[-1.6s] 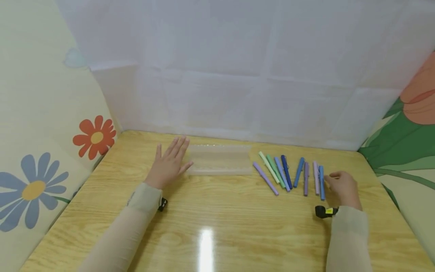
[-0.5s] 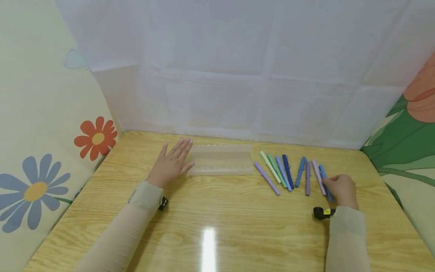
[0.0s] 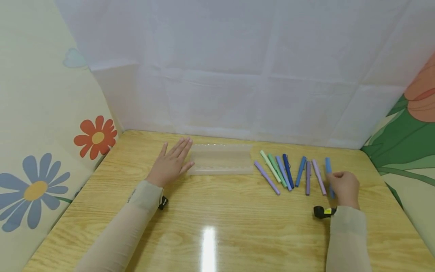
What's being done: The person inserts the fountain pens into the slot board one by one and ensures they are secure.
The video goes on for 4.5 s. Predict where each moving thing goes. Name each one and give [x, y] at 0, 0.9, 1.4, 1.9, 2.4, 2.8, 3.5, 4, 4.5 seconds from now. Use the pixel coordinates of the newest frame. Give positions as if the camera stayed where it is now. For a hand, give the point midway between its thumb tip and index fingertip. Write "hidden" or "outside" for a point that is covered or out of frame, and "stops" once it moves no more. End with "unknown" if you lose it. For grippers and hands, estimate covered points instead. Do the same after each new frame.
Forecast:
light blue fountain pen: [330, 178] [307, 166] [295, 163] [278, 161] [270, 159] [262, 156] [253, 148] [252, 148] [250, 151]
right hand: [315, 175] [291, 163] [281, 163] [264, 161] [256, 159] [248, 155] [240, 148] [238, 149] [236, 152]

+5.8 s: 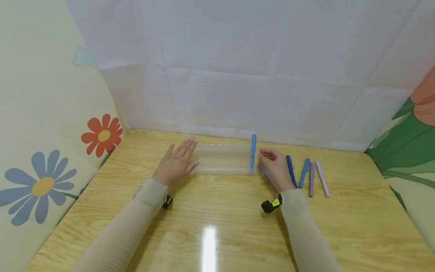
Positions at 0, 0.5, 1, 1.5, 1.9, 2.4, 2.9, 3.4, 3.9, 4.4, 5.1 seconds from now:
pale lilac fountain pen: [323, 179] [323, 179] [323, 179] [323, 179] [323, 179] [321, 179] [322, 179] [323, 178] [318, 169] [320, 159] [302, 157]
right hand: [244, 152] [267, 154] [294, 159] [312, 170] [311, 177] [308, 179] [306, 181] [308, 180] [305, 172] [302, 159] [284, 157]

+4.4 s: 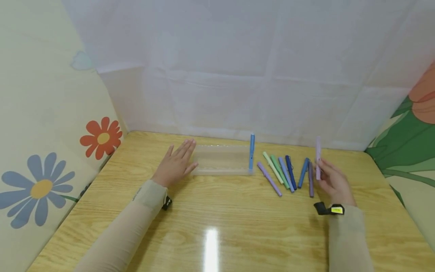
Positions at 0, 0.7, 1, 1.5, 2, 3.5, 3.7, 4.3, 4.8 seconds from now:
pale lilac fountain pen: [318, 159] [299, 157] [292, 156] [279, 157] [266, 154] [247, 151] stops
right hand: [301, 159] [283, 158] [277, 157] [264, 158] [250, 155] [234, 152] stops

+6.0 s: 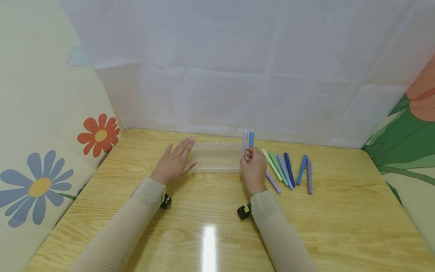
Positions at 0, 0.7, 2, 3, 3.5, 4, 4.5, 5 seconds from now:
dark purple fountain pen: [309, 176] [309, 176] [309, 176] [309, 176] [309, 176] [310, 177] [312, 172] [307, 165]
right hand: [230, 153] [235, 152] [293, 160] [298, 176] [294, 177] [294, 179] [296, 173] [291, 165]

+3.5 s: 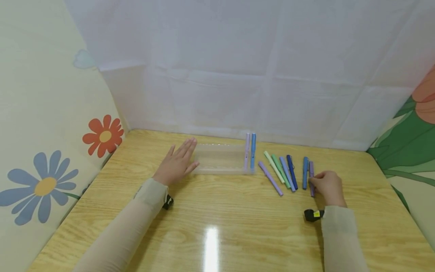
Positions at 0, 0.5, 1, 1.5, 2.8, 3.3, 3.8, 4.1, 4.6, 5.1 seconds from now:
dark purple fountain pen: [312, 179] [312, 179] [315, 175] [310, 167] [290, 163] [281, 159] [269, 156] [262, 153] [252, 151] [247, 150]
right hand: [297, 180] [296, 181] [299, 176] [294, 167] [274, 162] [265, 159] [254, 156] [247, 154] [237, 152] [232, 151]

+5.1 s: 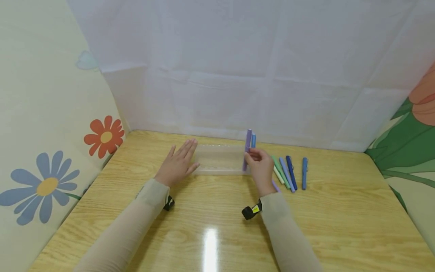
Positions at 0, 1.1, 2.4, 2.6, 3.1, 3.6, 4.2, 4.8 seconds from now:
right hand: [232, 151] [228, 153] [228, 156] [230, 155] [236, 154] [260, 157] [280, 160] [293, 168]

